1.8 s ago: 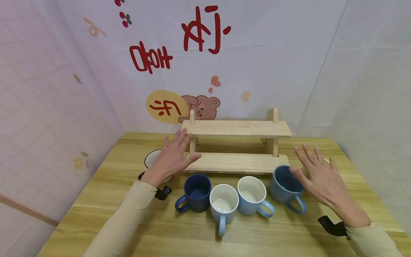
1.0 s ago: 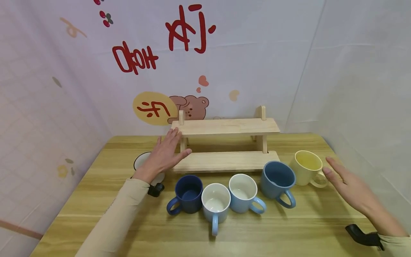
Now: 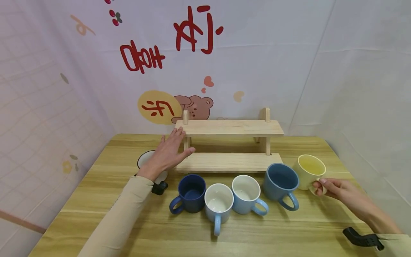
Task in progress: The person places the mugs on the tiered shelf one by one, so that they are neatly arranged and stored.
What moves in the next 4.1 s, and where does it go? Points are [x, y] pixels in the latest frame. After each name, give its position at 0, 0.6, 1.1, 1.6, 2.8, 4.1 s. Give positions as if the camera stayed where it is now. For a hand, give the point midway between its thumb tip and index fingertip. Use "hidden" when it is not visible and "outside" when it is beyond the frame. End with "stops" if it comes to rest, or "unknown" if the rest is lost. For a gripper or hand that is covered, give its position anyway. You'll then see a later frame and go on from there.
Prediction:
yellow mug: [310, 171] [313, 160] [310, 128] [284, 113] [261, 117] [261, 117]
right hand: [321, 187] [326, 173] [322, 145] [290, 123] [262, 122] [283, 137]

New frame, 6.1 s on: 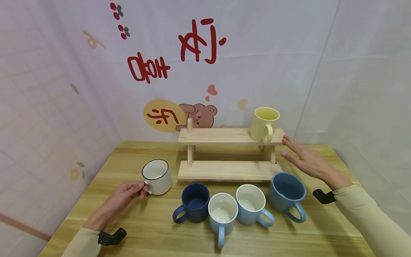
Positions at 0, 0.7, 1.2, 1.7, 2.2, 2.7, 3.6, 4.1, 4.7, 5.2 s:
white mug with black rim and handle: [157, 177] [157, 172] [167, 163] [180, 150] [201, 141] [216, 132] [238, 123] stops
left hand: [144, 190] [142, 188] [151, 181] [168, 169] [193, 160] [213, 145] [244, 131] [247, 132] [240, 131] [208, 151]

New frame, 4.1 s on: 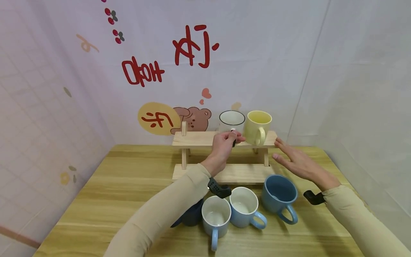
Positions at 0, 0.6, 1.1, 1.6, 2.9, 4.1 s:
navy blue mug: [192, 216] [192, 216] [192, 216] [192, 216] [185, 205] [183, 199]
left hand: [240, 134] [233, 134] [202, 153] [177, 173] [171, 217] [169, 215]

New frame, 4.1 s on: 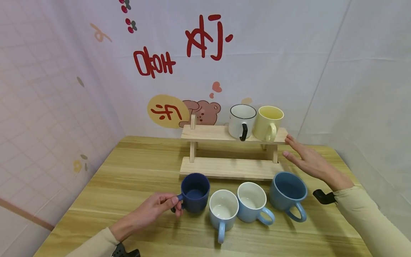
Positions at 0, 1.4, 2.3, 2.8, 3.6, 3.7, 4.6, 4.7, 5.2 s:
navy blue mug: [195, 192] [204, 142] [211, 121] stops
left hand: [178, 208] [195, 156] [209, 131] [213, 127] [216, 128] [216, 128] [203, 142] [202, 146] [194, 171]

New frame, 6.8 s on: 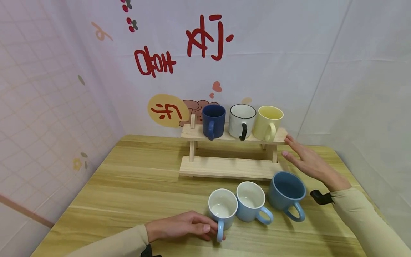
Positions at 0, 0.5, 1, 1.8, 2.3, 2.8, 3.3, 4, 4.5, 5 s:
light blue mug with white inside: [222, 208] [220, 210] [215, 211] [206, 202] [200, 174] [200, 160] [201, 157] stops
left hand: [216, 232] [215, 236] [202, 230] [187, 215] [187, 188] [194, 174] [197, 170] [193, 166] [196, 169] [227, 189]

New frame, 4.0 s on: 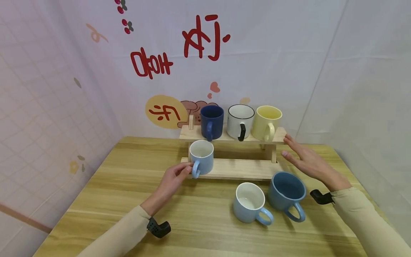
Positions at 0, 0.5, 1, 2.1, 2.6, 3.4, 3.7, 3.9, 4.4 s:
light blue mug with white inside: [249, 202] [249, 202] [249, 202] [249, 202] [249, 200] [242, 196] [238, 194] [237, 194] [235, 193]
left hand: [192, 167] [195, 171] [226, 191] [265, 231] [268, 226] [246, 223] [237, 217] [233, 214] [227, 210]

